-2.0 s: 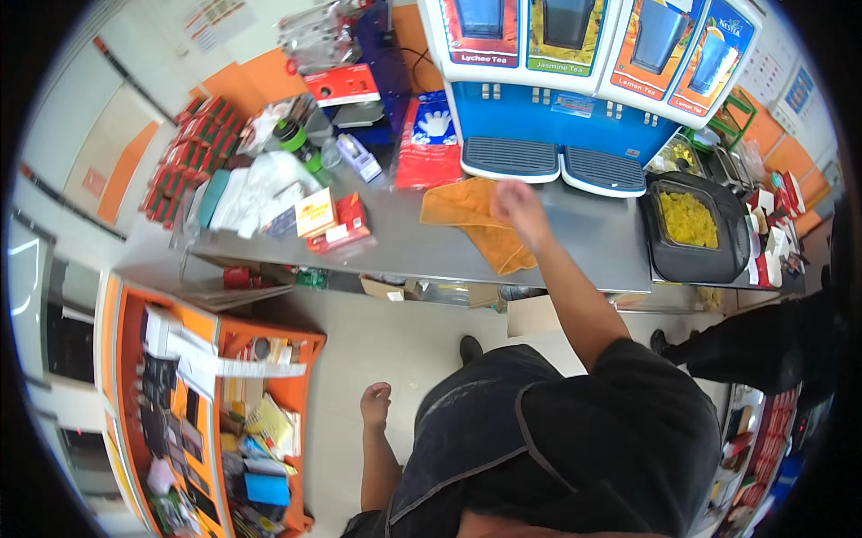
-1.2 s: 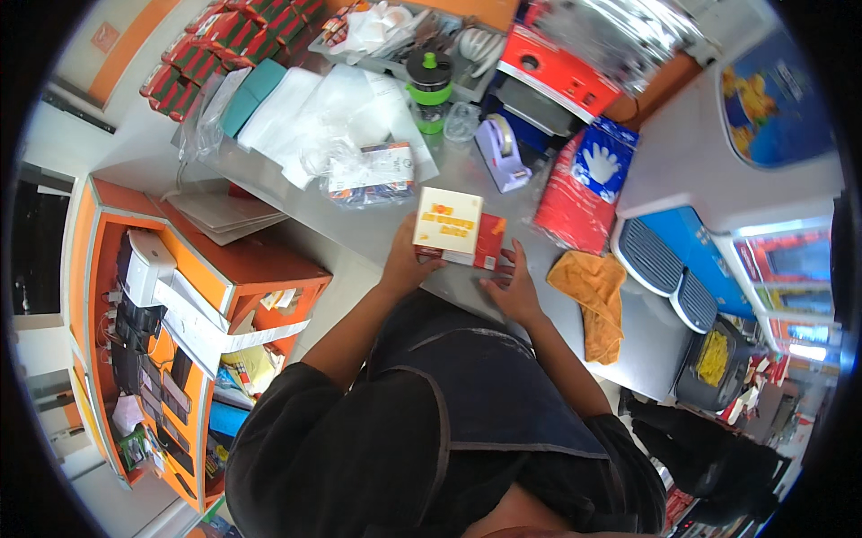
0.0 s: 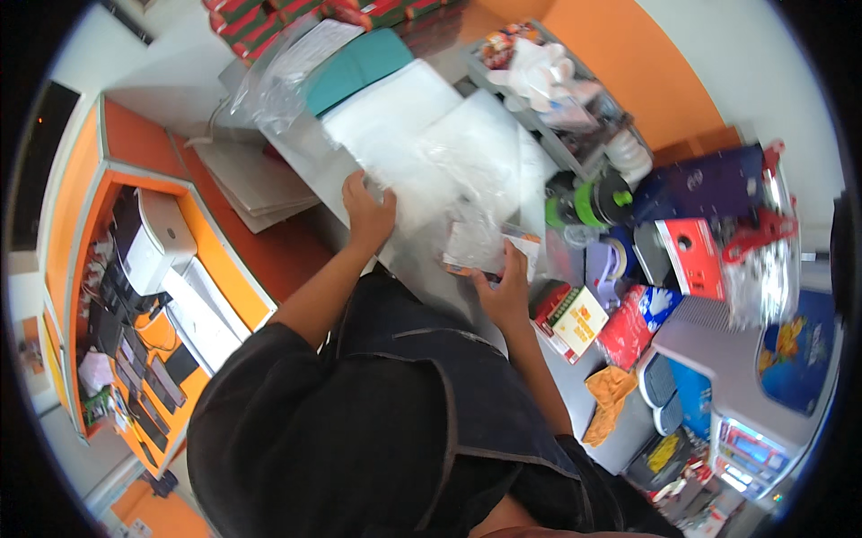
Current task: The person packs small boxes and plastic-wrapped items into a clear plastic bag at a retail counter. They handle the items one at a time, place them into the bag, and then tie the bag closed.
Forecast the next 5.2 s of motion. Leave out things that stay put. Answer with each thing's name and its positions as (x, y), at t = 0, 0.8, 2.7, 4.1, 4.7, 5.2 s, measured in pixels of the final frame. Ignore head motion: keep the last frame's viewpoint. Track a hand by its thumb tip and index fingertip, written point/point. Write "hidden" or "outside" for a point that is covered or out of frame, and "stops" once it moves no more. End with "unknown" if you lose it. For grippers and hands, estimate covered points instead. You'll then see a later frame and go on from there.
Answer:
plastic-wrapped printed packet: (488, 250) (451, 83) (439, 28) stops
crumpled white tissue: hidden hidden hidden (441, 205) (449, 237) (439, 227)
left hand: (384, 192)/(363, 173) (367, 158)/(367, 153) (379, 167)/(359, 134) (425, 232)/(424, 230) (438, 246)/(446, 226) (429, 227)/(445, 231)
right hand: (483, 269)/(507, 241) (479, 56)/(474, 72) (520, 207)/(525, 191) (444, 209)/(448, 199) (465, 231)/(464, 216) (428, 213)/(430, 200)

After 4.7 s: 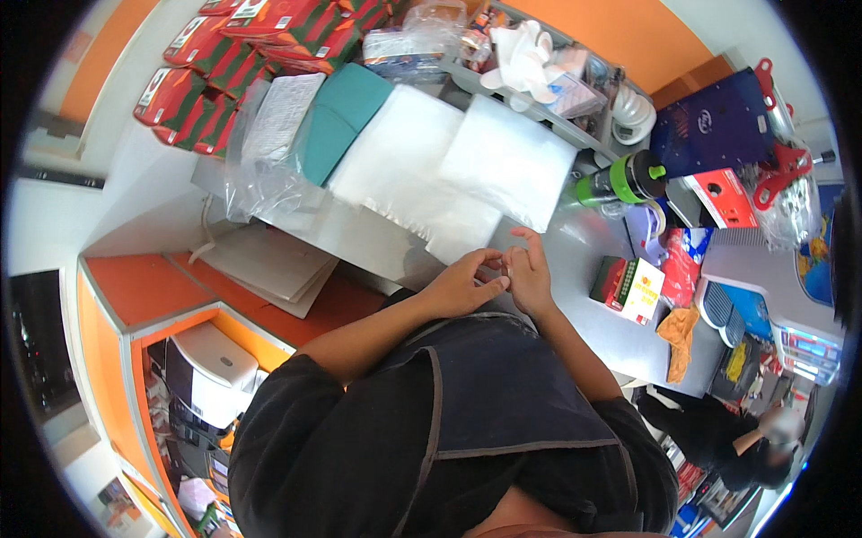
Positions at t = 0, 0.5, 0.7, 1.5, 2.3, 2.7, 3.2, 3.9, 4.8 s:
clear plastic bag: (261, 172) (261, 172) (261, 172) (266, 140) (263, 251) (250, 274) (249, 269) (250, 227) (305, 253)
white printed paper pad: (284, 117) (284, 117) (284, 117) (284, 111) (277, 218) (262, 250) (263, 241) (264, 139) hidden
teal folder: (341, 120) (341, 120) (341, 120) (341, 120) (341, 120) (339, 121) (320, 131) (294, 142) (285, 134)
crumpled white tissue: (505, 266) (492, 266) (375, 207) hidden hidden hidden hidden hidden (275, 143)
left hand: (502, 282)/(498, 257) (485, 265)/(497, 261) (383, 201)/(383, 191) (267, 134)/(270, 142) (257, 267)/(263, 263) (244, 295)/(248, 293) (247, 279)/(254, 277) (280, 212)/(274, 210) (244, 280)/(245, 261)
right hand: (516, 254)/(509, 240) (484, 257)/(480, 243) (503, 247)/(495, 249) (502, 254)/(498, 281) (343, 186)/(356, 155) (321, 190)/(328, 134) (307, 175)/(305, 149) (280, 205)/(278, 184) (339, 180)/(306, 171)

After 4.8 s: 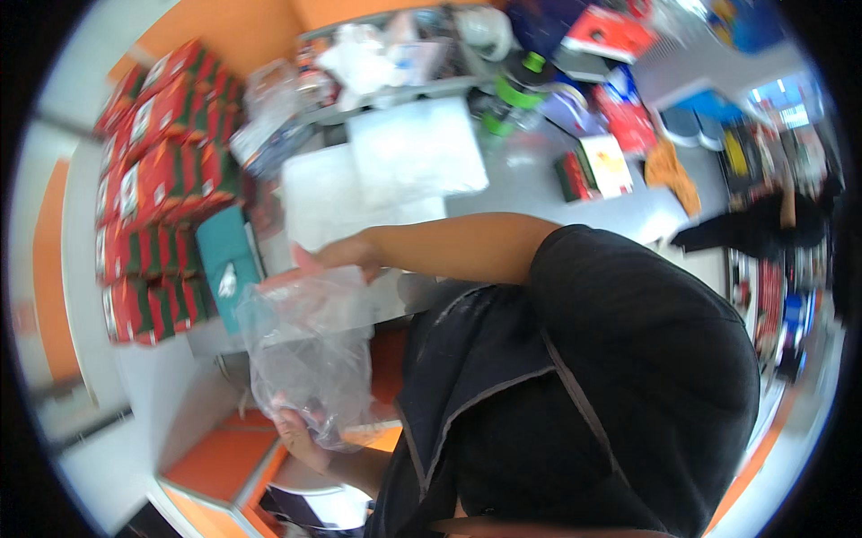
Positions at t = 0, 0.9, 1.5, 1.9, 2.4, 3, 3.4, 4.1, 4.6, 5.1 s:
closed red food box: (579, 175) (579, 175) (579, 175) (579, 175) (579, 175) (579, 175) (579, 175) (579, 175) (579, 175) (618, 191)
clear plastic bag: (312, 350) (611, 210) (603, 227) (557, 239) (601, 240) (574, 219) (560, 232) (541, 237) (588, 237) (588, 237)
left hand: (282, 404)/(274, 388) (533, 240)/(529, 215) (544, 253)/(502, 226) (441, 280)/(435, 265) (447, 317)/(440, 276) (486, 282)/(448, 241) (504, 243)/(503, 210) (503, 273)/(507, 213) (566, 157)/(548, 158) (629, 157)/(606, 160)
right hand: (291, 279)/(266, 287) (580, 264)/(585, 211) (600, 216)/(596, 192) (597, 220)/(585, 200) (639, 192)/(615, 158) (597, 207)/(582, 182) (572, 255)/(558, 213) (550, 253)/(539, 239) (636, 159)/(620, 165) (658, 190)/(644, 189)

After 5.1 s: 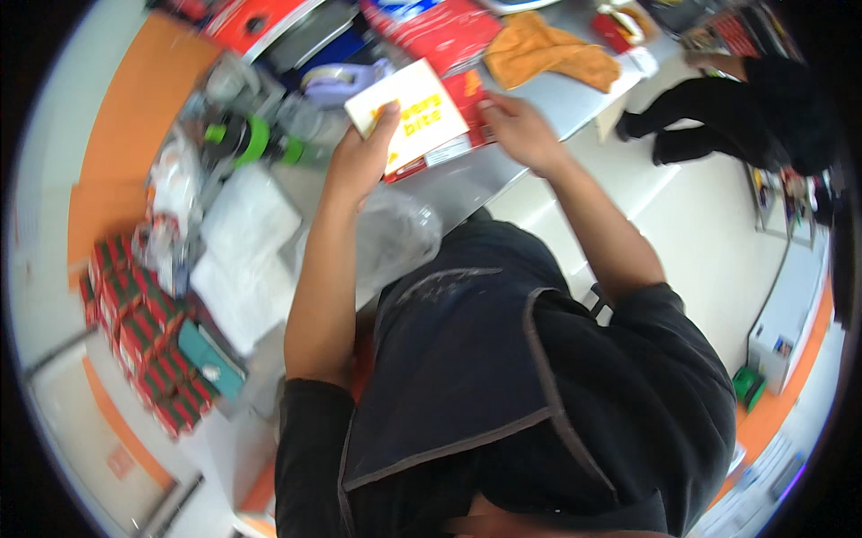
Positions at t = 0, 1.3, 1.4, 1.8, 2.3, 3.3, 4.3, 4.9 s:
small white and yellow box: (408, 114) (336, 219) (347, 200) (322, 127) stops
closed red food box: (448, 130) (379, 217) (387, 206) (370, 136) (354, 143) stops
clear plastic bag: (384, 239) (389, 230) (386, 235) (359, 162) (372, 166) stops
left hand: (395, 106)/(397, 113) (329, 216)/(339, 221) (339, 198)/(343, 203) (364, 202)/(359, 196) (367, 231)/(368, 220) (582, 104)/(576, 79) (500, 216)/(495, 209) (509, 365)/(507, 366)
right hand: (487, 105)/(477, 109) (415, 220)/(407, 187) (420, 217)/(403, 174) (402, 154)/(402, 108) (468, 148)/(493, 118) (640, 49)/(637, 49) (761, 43)/(745, 17) (548, 163)/(518, 148)

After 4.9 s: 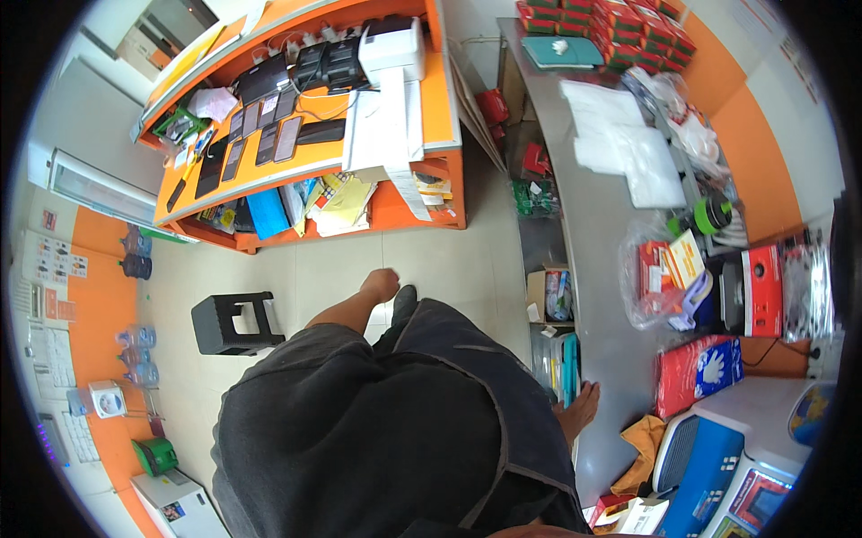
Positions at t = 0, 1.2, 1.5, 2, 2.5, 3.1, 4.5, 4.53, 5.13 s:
white paper receipt: (584, 517) (584, 517) (584, 517) (586, 515) (591, 499) (605, 460) (614, 447) stops
black pen: hidden hidden hidden (571, 510) (555, 490) (582, 499) (587, 468) stops
left hand: (398, 282)/(395, 280) (333, 92)/(331, 89) (457, 262)/(464, 256) (566, 474)/(583, 469) (576, 475)/(583, 483) (578, 448)/(589, 450) (583, 449)/(613, 442) stops
right hand: (565, 403)/(591, 384) (430, 457)/(428, 461) (505, 410)/(525, 400) (572, 502)/(582, 506) (560, 490)/(574, 491) (585, 493)/(596, 497) (599, 453)/(596, 456) stops

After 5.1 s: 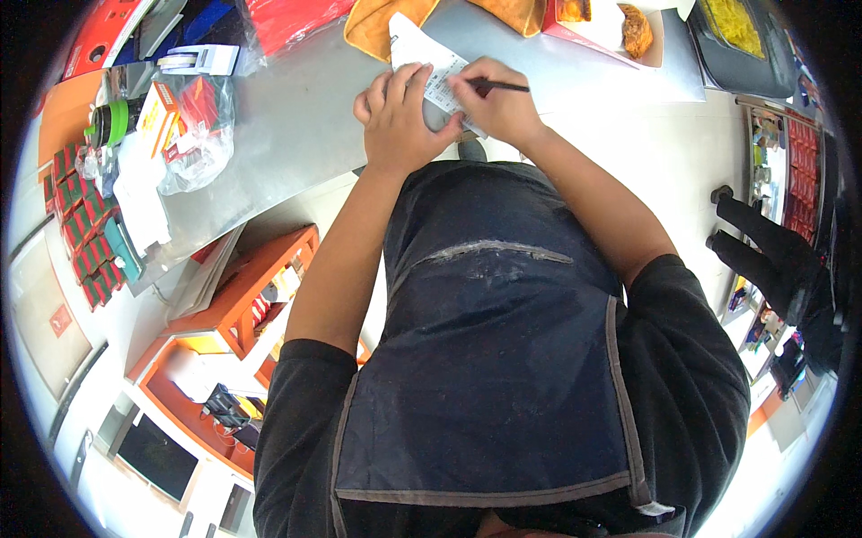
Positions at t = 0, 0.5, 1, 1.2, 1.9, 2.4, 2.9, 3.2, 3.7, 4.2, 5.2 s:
fried chicken and rice box: (603, 27) (603, 27) (603, 27) (603, 27) (603, 27) (603, 27) (612, 25) (613, 27) (612, 27) (619, 26) (631, 30)
white paper receipt: (431, 66) (433, 66) (441, 72) (444, 72) (462, 35) (469, 51) stops
black pen: (496, 85) (507, 106) (526, 103) (519, 87) (510, 46) (511, 59) stops
left hand: (457, 118)/(431, 69) (457, 117)/(430, 68) (456, 118)/(431, 68) (457, 116)/(429, 68) (449, 68)/(450, 27) outside outside outside (554, 8)/outside (556, 14)/outside (571, 44)/outside
right hand: (453, 85)/(463, 84) (464, 104)/(475, 106) (479, 94)/(490, 97) (474, 83)/(484, 83) (516, 82)/(534, 75) (674, 4)/(691, 1) (661, 40)/(661, 27) (661, 37)/(661, 19) (657, 52)/(657, 19) (662, 62)/(661, 30) (681, 65)/(673, 44)

